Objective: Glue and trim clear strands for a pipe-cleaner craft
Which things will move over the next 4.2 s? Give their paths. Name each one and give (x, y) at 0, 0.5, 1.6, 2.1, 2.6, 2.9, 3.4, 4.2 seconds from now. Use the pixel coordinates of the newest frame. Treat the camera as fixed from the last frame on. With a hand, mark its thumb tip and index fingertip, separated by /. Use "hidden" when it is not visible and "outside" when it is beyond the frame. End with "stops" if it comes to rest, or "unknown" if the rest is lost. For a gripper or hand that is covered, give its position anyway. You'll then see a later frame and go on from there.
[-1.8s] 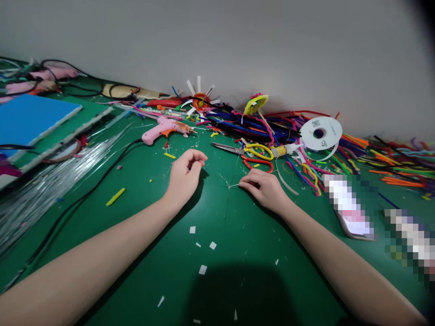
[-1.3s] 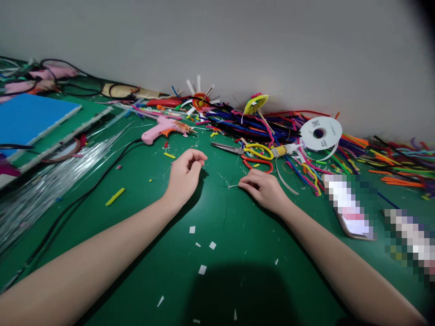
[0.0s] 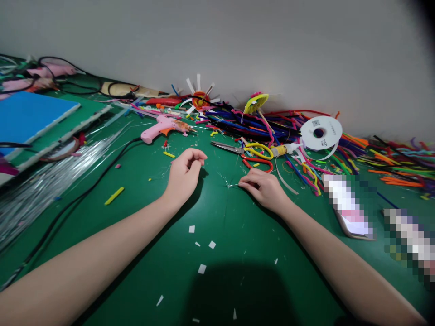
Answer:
left hand: (197, 163)/(206, 161) (197, 163)/(206, 161) (198, 164)/(206, 161) (198, 163)/(206, 161) (203, 165)/(210, 162) (221, 172)/(220, 169) (224, 176)/(223, 176) (220, 175)/(218, 176)
right hand: (241, 183)/(239, 187) (242, 185)/(238, 188) (251, 173)/(249, 173) (252, 173)/(249, 173) (278, 173)/(270, 169) (251, 184)/(253, 178) (246, 182)/(244, 185) (246, 183)/(246, 188)

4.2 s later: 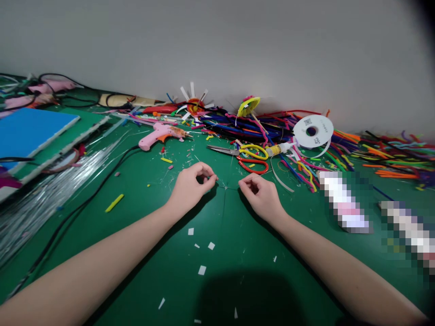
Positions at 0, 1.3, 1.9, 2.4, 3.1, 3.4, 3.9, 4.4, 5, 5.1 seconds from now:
left hand: (216, 178)/(214, 178) (220, 179)/(217, 179) (220, 179)/(217, 180) (220, 181)/(217, 177) (216, 193)/(209, 194) (222, 202)/(220, 199) (225, 195)/(223, 198) stops
right hand: (240, 184)/(241, 188) (237, 186)/(237, 190) (237, 187)/(238, 191) (247, 178)/(244, 174) (232, 175)/(230, 175) (229, 181)/(227, 178) (226, 178)/(227, 178) stops

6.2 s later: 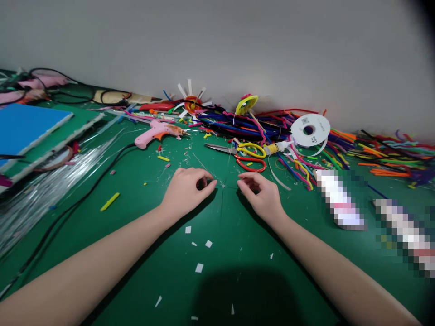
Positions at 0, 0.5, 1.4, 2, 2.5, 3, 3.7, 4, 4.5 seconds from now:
glued bunch of clear strands: (223, 186) (223, 186) (224, 182) (231, 181) (227, 185) (227, 190) (238, 201) (234, 198) (185, 130)
left hand: (215, 182)/(213, 183) (217, 180)/(215, 184) (217, 176)/(215, 180) (216, 182)/(215, 180) (226, 190)/(229, 184) (227, 194)/(230, 193) (234, 207)/(237, 206) (231, 202)/(233, 202) (188, 138)/(185, 134)
right hand: (241, 183)/(239, 180) (234, 184)/(232, 187) (236, 179)/(235, 182) (242, 179)/(241, 180) (240, 183)/(238, 184) (239, 184)/(236, 185) (263, 164)/(257, 159) (254, 160)/(246, 153) (255, 160)/(245, 147)

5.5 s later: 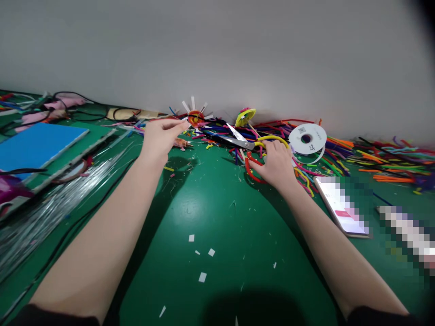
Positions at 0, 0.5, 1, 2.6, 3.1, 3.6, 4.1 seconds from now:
glued bunch of clear strands: (188, 120) (200, 115) hidden (207, 94) (237, 180) (243, 201) (236, 246)
red and yellow handled scissors: (252, 147) (242, 155) (235, 148) (274, 152) (285, 150) (285, 147) (268, 151)
left hand: (190, 122)/(186, 120) (201, 119)/(199, 118) unknown
right hand: (250, 159)/(260, 144) (240, 166)/(241, 151) (233, 157)/(247, 160) (261, 157)/(270, 153) (270, 152)/(275, 151) (269, 153)/(275, 150) (257, 162)/(255, 151)

